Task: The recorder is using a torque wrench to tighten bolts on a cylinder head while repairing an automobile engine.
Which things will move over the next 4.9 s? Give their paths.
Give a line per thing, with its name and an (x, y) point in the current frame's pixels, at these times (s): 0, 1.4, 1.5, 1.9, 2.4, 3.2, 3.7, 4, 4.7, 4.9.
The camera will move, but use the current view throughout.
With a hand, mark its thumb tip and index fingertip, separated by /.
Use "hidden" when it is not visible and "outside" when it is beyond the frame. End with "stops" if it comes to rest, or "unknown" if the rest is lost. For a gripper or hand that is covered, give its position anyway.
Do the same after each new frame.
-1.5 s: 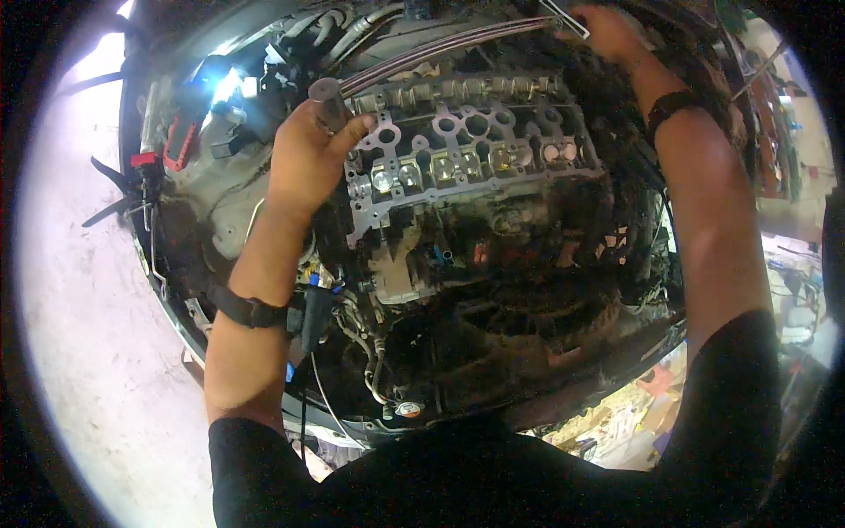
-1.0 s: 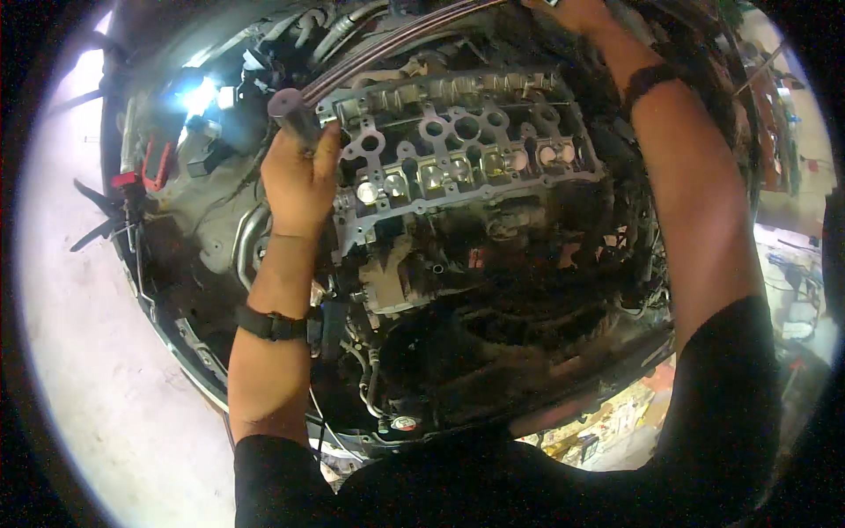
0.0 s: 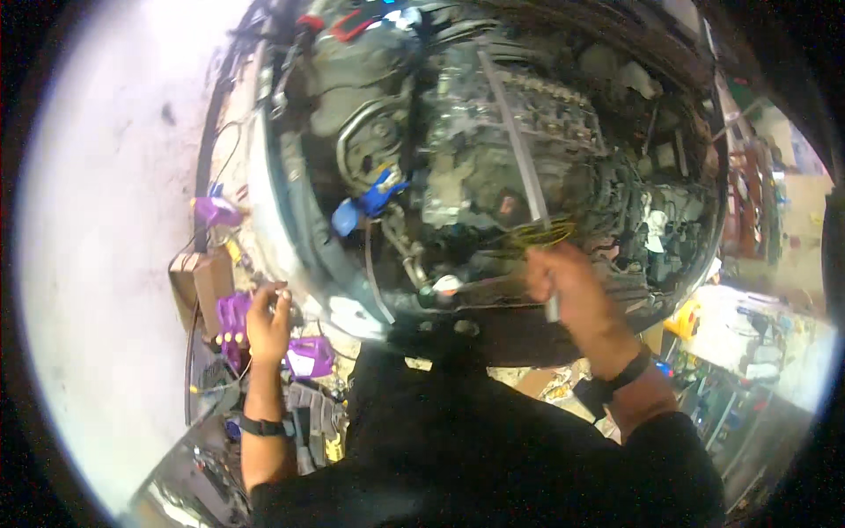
chrome beam torque wrench with yellow scale: (520, 165) (493, 156) (488, 157) (451, 131) (434, 134) (491, 154) (524, 165) (564, 210) (538, 215) (524, 214)
small crumpled white tissue: (280, 294) (72, 305) (66, 281) (44, 243) hidden hidden hidden hidden hidden hidden
left hand: (286, 295)/(283, 288) (98, 317)/(79, 294) (87, 304)/(72, 274) unknown
right hand: (533, 250)/(539, 260) (514, 253)/(515, 255) (502, 258)/(504, 259) (448, 238)/(452, 231) (421, 233)/(427, 233) (477, 264)/(495, 274) (498, 304)/(513, 296) (486, 339)/(495, 333) (468, 332)/(473, 326) (464, 332)/(469, 326)

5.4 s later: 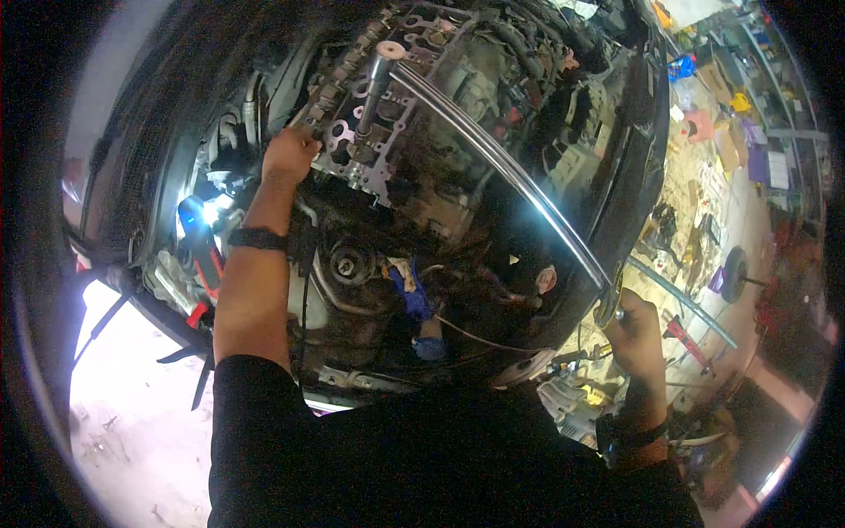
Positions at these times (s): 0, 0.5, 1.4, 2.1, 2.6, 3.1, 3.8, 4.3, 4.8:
chrome beam torque wrench with yellow scale: (508, 169) (511, 162) (515, 162) (506, 155) (505, 150) (488, 110) (344, 26) (326, 21) (307, 31)
left hand: (319, 146)/(309, 145) (312, 145)/(304, 144) (310, 136)/(304, 134) (302, 139)/(292, 140) (307, 143)/(299, 142) (309, 147)/(294, 138) (263, 107)/(248, 116) (270, 105)/(262, 119) (269, 102)/(263, 114)
right hand: (601, 315)/(599, 307) (602, 306)/(600, 305) (598, 306)/(594, 298) (592, 306)/(586, 294) (590, 300)/(587, 291) (596, 247)/(599, 239) outside outside outside

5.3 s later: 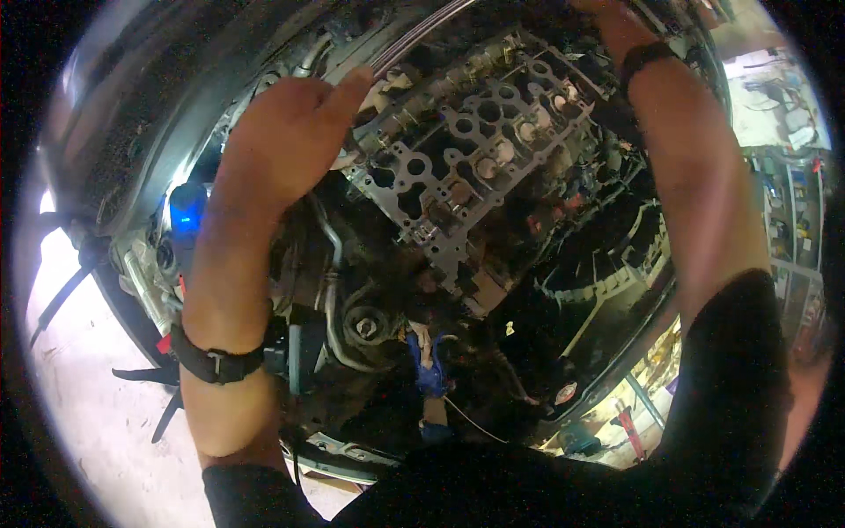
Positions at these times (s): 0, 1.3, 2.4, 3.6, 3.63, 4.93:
chrome beam torque wrench with yellow scale: (436, 18) (323, 327) (554, 199) (491, 26) (490, 24) (534, 112)
left hand: (362, 95)/(333, 104) (338, 93)/(337, 71) (338, 94)/(318, 58) (346, 93)/(317, 79) (345, 92)/(315, 80) (343, 107)/(313, 94)
right hand: outside (315, 471)/(321, 466) (671, 336)/(691, 300) (632, 13)/(617, 8) (628, 11)/(614, 5) (680, 196)/(693, 170)

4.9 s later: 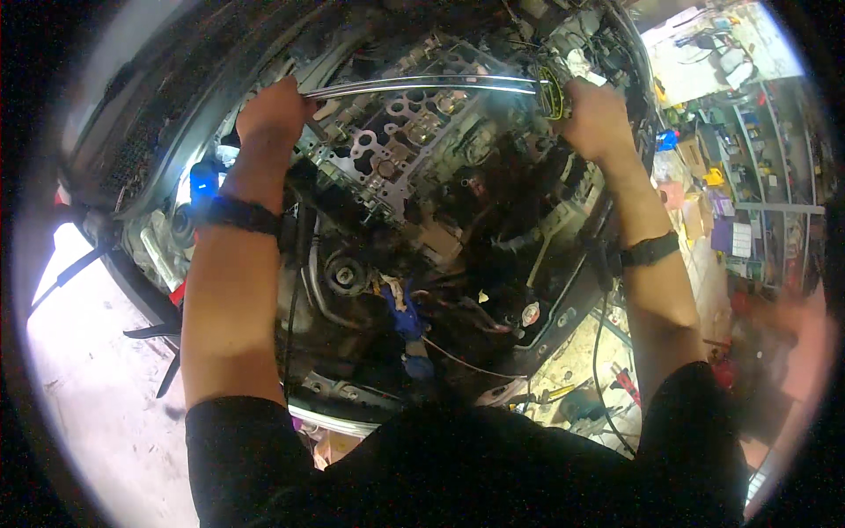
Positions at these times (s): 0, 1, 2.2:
chrome beam torque wrench with yellow scale: (436, 82) (439, 101) (458, 69)
left hand: (311, 104)/(289, 98) (310, 103)/(291, 90) (364, 504)/(350, 496)
right hand: (569, 117)/(576, 95) (574, 167)/(585, 129) (539, 133)/(555, 94)

